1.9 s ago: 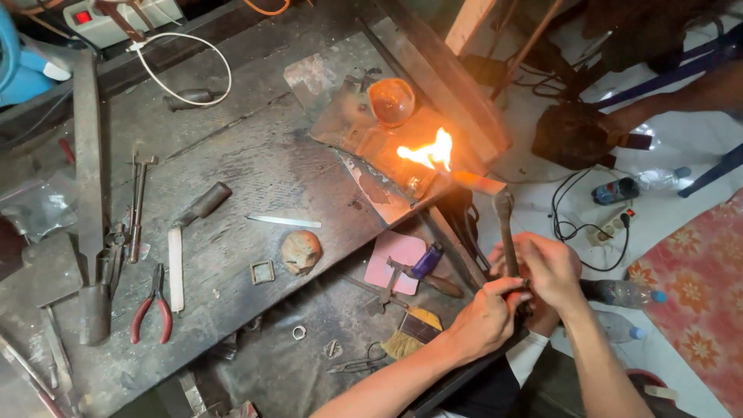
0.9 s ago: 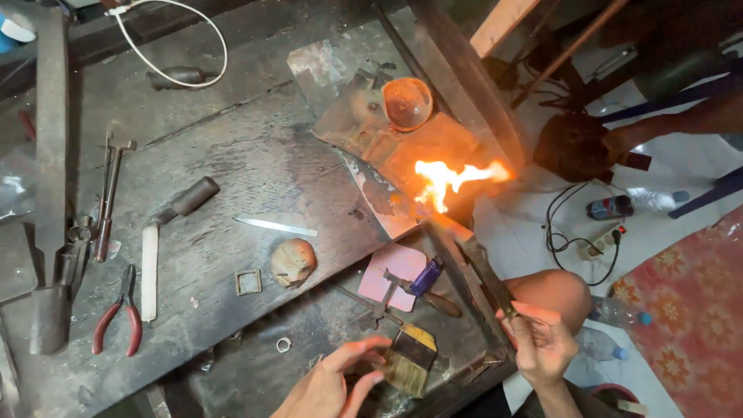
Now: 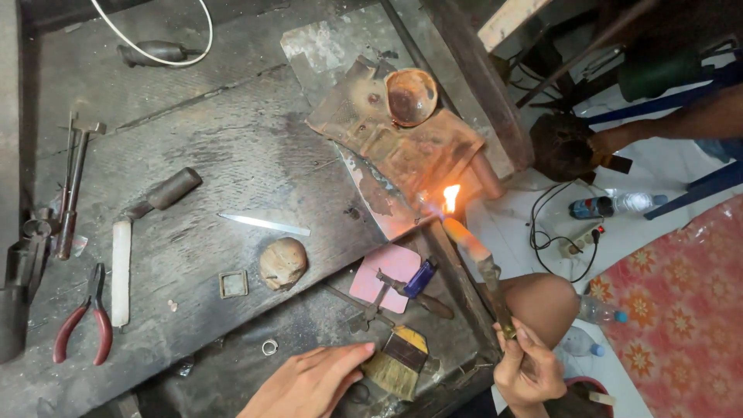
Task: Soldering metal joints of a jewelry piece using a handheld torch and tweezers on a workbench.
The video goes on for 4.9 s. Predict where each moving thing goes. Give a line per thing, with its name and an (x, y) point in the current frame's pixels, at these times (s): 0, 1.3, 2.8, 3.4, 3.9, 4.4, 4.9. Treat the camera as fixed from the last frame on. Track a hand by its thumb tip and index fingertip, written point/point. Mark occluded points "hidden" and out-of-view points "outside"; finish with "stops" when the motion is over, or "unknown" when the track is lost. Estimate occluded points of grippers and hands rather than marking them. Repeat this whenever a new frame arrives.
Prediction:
handheld gas torch: (493, 287) (503, 285) (517, 272) stops
metal tweezers: (265, 224) (265, 224) (289, 235) (411, 256) (410, 249) (409, 242) (408, 241)
left hand: (360, 379)/(369, 347) (356, 381)/(350, 377) (295, 245)/(289, 228) (416, 260)/(401, 269) (416, 244)/(397, 259) stops
right hand: (514, 338)/(522, 334) (519, 338)/(527, 330) (530, 333)/(533, 327) stops

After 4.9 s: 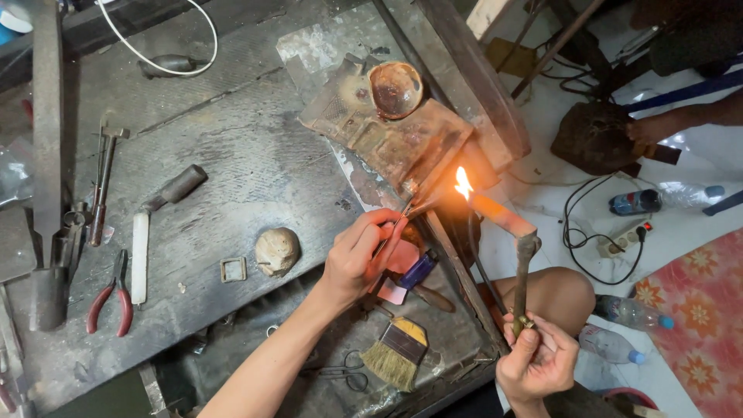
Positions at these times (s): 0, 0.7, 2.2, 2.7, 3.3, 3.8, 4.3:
handheld gas torch: (524, 264) (520, 262) (518, 262) (517, 260) (517, 262) (507, 260) (495, 237)
metal tweezers: (395, 229) (397, 224) (396, 222) (394, 220) (391, 210) (392, 217) (390, 223)
left hand: (400, 227)/(381, 244) (401, 227)/(381, 243) (401, 229)/(381, 242) (400, 226)/(380, 239) (406, 205)/(380, 221) (401, 213)/(388, 232) (398, 215)/(387, 234)
right hand: (533, 325)/(537, 320) (532, 323)/(536, 320) (530, 323)/(535, 320) (530, 323)/(534, 319) (531, 325)/(536, 321) (525, 323)/(530, 316) (519, 308)/(525, 301)

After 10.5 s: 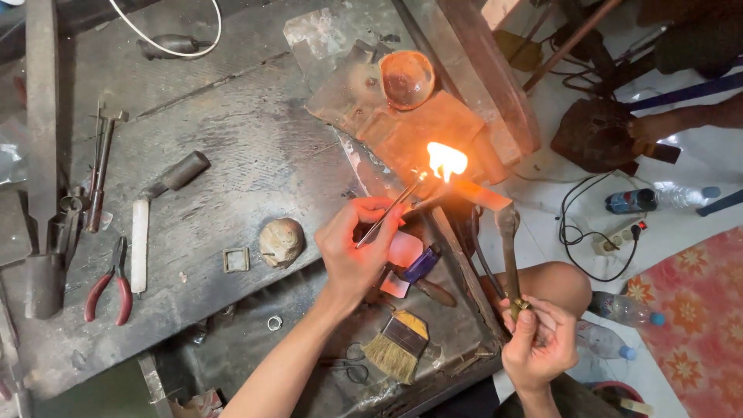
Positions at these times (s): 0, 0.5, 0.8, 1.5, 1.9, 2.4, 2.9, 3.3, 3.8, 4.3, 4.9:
handheld gas torch: (509, 239) (511, 243) (511, 244) (511, 245) (508, 245) (509, 244) (507, 245) (508, 241) (505, 245) (510, 250) (510, 263)
metal tweezers: (390, 211) (394, 215) (394, 214) (394, 215) (392, 220) (395, 215) (394, 214) (380, 222) (255, 233) (219, 216) (220, 221)
left hand: (396, 207)/(382, 221) (402, 209)/(387, 227) (403, 207)/(387, 227) (405, 205)/(393, 227) (406, 208)/(400, 222) (405, 208)/(392, 222) (405, 209)/(389, 223) (385, 222)/(365, 239) (269, 231)/(256, 234) (215, 227)/(217, 225) (277, 293)/(268, 285)
right hand: (526, 307)/(531, 301) (531, 309)/(536, 306) (530, 312)/(536, 308) (529, 311)/(537, 309) (527, 311)/(536, 308) (528, 312)/(535, 308) (528, 312)/(533, 308) (528, 310)/(535, 305) (530, 312)/(537, 308) (536, 317)/(541, 313) (532, 324)/(536, 321)

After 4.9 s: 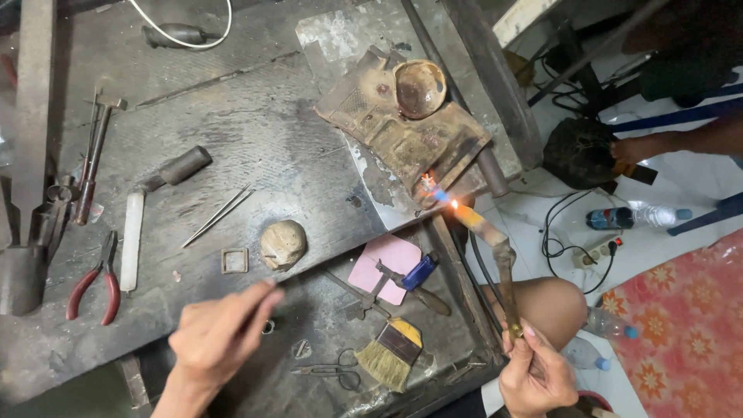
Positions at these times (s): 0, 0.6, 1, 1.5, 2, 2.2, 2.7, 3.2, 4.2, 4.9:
left hand: (277, 295)/(269, 287) (329, 331)/(344, 306) (334, 331)/(303, 340) (332, 324)/(305, 335) (331, 325)/(303, 337) (327, 325)/(299, 337) (323, 325)/(295, 337) stops

